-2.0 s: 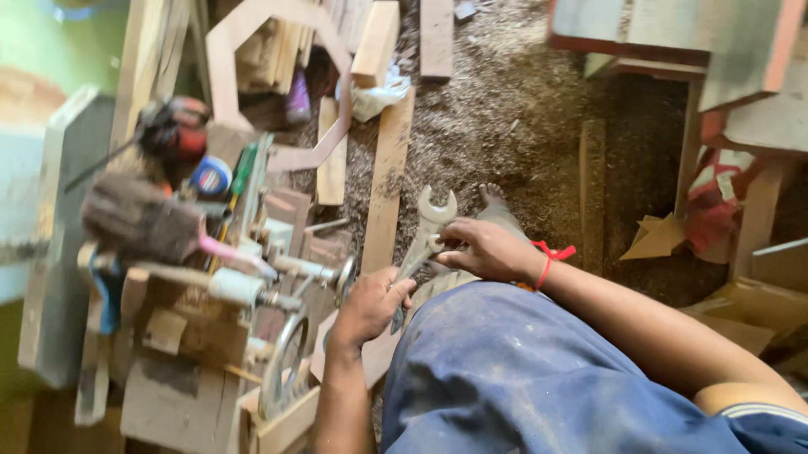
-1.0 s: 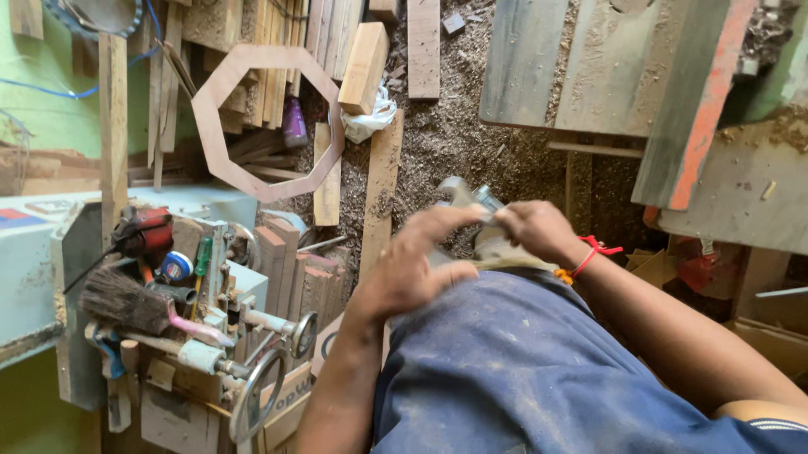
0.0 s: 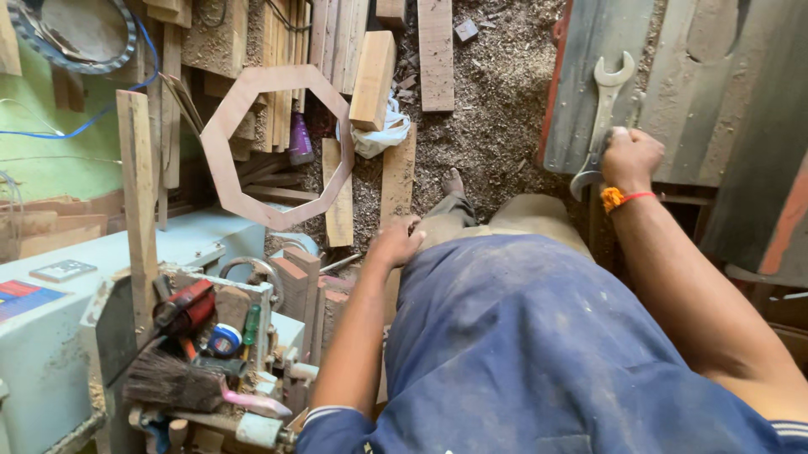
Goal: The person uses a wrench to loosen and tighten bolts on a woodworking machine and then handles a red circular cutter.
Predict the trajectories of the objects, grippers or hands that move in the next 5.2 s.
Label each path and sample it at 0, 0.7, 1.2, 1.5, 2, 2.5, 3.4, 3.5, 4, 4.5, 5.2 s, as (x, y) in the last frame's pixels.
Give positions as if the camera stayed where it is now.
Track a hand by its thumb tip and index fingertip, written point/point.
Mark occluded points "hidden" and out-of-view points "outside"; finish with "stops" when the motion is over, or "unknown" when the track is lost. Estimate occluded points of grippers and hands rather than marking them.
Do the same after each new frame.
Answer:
small open-ended wrench: (633, 124) (645, 127) (647, 131) (645, 135) (642, 141) (642, 142) (634, 148) (635, 148) (629, 161) stops
left hand: (423, 233)/(418, 218) (401, 195)/(400, 194) (387, 202)/(388, 199) (395, 210)/(398, 205) (392, 209)/(398, 205) (394, 211)/(397, 204) (392, 213)/(396, 207) stops
right hand: (618, 129)/(612, 143) (632, 137)/(624, 140) (633, 141)/(625, 144) (633, 145)/(624, 148) (631, 150)/(623, 152) (628, 152)/(620, 155) (623, 156)/(615, 158) (622, 155)/(615, 158) (620, 168)/(611, 174) stops

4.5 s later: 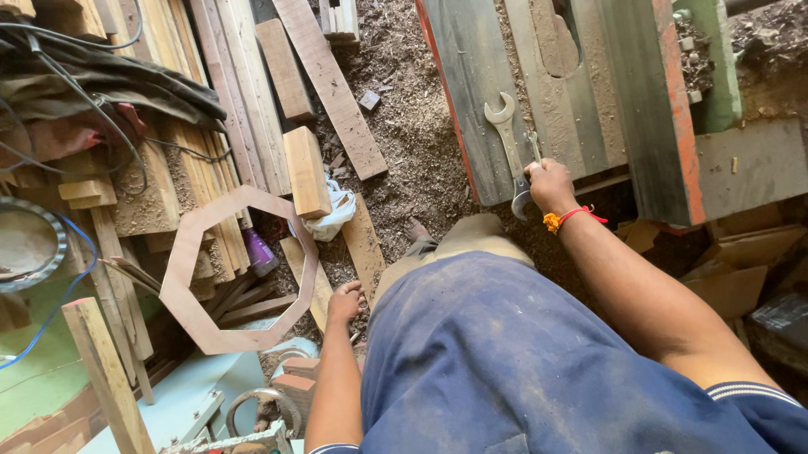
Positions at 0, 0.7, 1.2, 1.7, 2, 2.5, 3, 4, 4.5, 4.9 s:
small open-ended wrench: (537, 156) (534, 155) (535, 161) (537, 163) (538, 164) (568, 188) (578, 204) (477, 208) (475, 173) (489, 170)
left hand: (357, 289)/(360, 280) (359, 293)/(362, 281) (360, 297)/(363, 285) (357, 296)/(361, 285) (360, 295)/(363, 283) (376, 273)/(380, 269) (418, 234)/(413, 228) (468, 211)/(478, 217) (450, 182)/(446, 179) (468, 180)/(457, 185)
right hand: (531, 167)/(528, 172) (528, 167)/(525, 173) (530, 170)/(526, 176) (531, 172)/(527, 177) (532, 173)/(528, 178) (561, 193)/(552, 195) (580, 211)/(578, 217) (568, 223)/(570, 204) (598, 196)/(604, 180) (590, 193)/(597, 180)

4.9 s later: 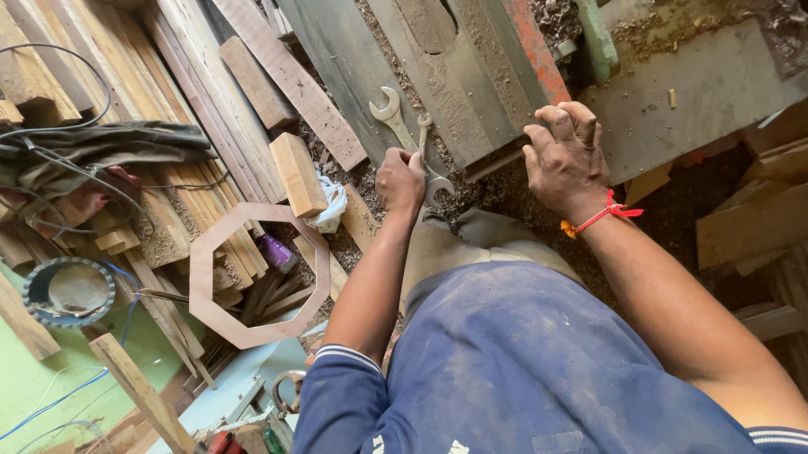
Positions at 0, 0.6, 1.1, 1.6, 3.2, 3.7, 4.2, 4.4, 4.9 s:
small open-ended wrench: (422, 145) (425, 131) (434, 128) stops
red-edged metal fence: (530, 44) (530, 44) (530, 44) (530, 44) (530, 44) (530, 44) (530, 44) (530, 44) outside
left hand: (417, 154)/(407, 162) (437, 138)/(417, 141) (386, 114)/(371, 118) (337, 98)/(325, 112) (309, 141)/(291, 146) (310, 129)/(301, 147) (305, 109)/(331, 137) (309, 98)/(324, 122) outside

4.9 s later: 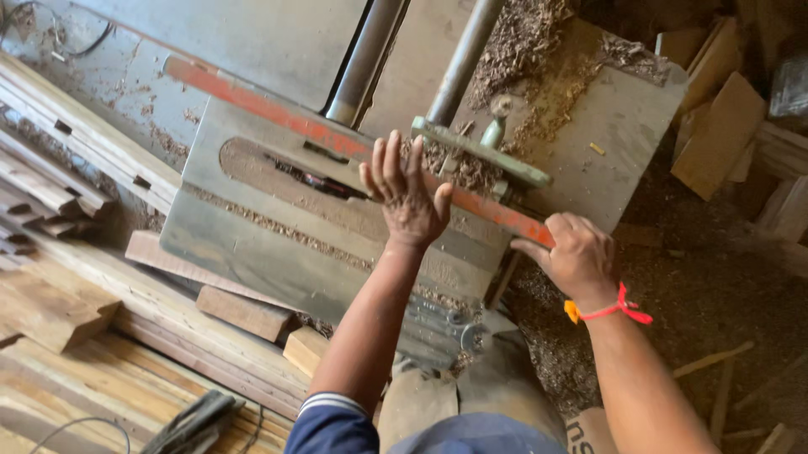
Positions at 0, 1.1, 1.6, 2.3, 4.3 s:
red-edged metal fence: (366, 151) (378, 134) (392, 124) (411, 68) (436, 95)
left hand: (441, 187)/(412, 144) (434, 141)/(435, 144) (446, 110)/(438, 131) (482, 62)/(471, 70) (453, 92)/(446, 86)
right hand: (516, 245)/(553, 236) (680, 237)/(618, 236) (680, 228)/(612, 236) (709, 182)/(649, 198) outside

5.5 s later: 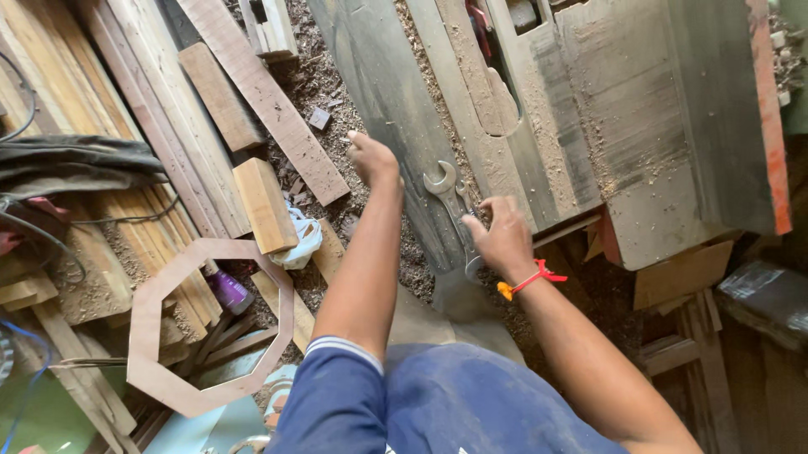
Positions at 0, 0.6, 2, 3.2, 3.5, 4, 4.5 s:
small open-ended wrench: (470, 208) (470, 208) (470, 208) (536, 131) (530, 132) (535, 129) (544, 122)
oblong wooden insert plate: (473, 57) (457, 37) outside (351, 24) stops
red circular cutter: (481, 25) (481, 25) (481, 25) (481, 25) (481, 25) (471, 17) (464, 29)
left hand: (349, 134)/(369, 145) (346, 136)/(367, 154) (341, 134)/(360, 157) (341, 129)/(349, 152) (406, 89)/(374, 71) (454, 27)/(454, 13) (455, 42)/(448, 24)
right hand: (466, 216)/(487, 201) (460, 116)/(497, 60) (397, 81)/(421, 46) (543, 107)/(544, 116) (539, 105)/(544, 111) (543, 103)/(549, 111) (555, 92)/(558, 100)

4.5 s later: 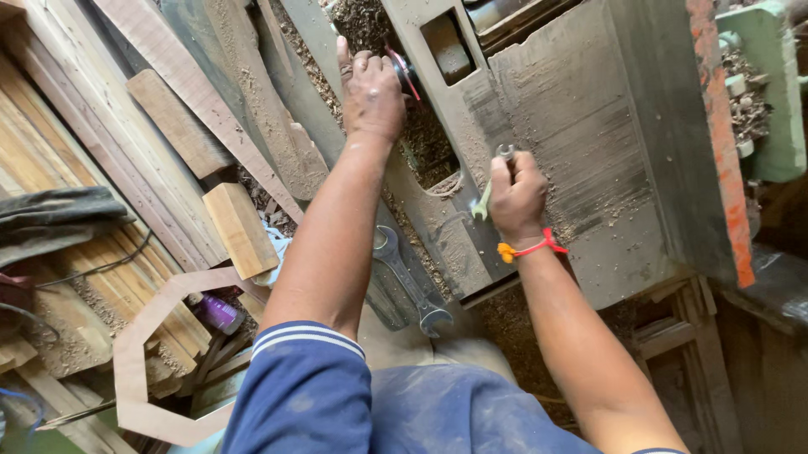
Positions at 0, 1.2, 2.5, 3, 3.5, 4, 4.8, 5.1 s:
large open-ended wrench: (408, 280) (408, 280) (408, 280) (408, 280) (409, 265) (460, 274) (367, 15) (355, 33)
small open-ended wrench: (492, 183) (559, 11) hidden hidden hidden outside stops
left hand: (396, 88)/(387, 67) (407, 98)/(390, 54) (409, 97)/(391, 60) (414, 98)/(391, 60) (419, 100)/(394, 86) (299, 215)/(336, 215) (302, 215)/(328, 223) (296, 204)/(328, 217)
right hand: (501, 156)/(505, 161) (600, 6)/(575, 6) unknown

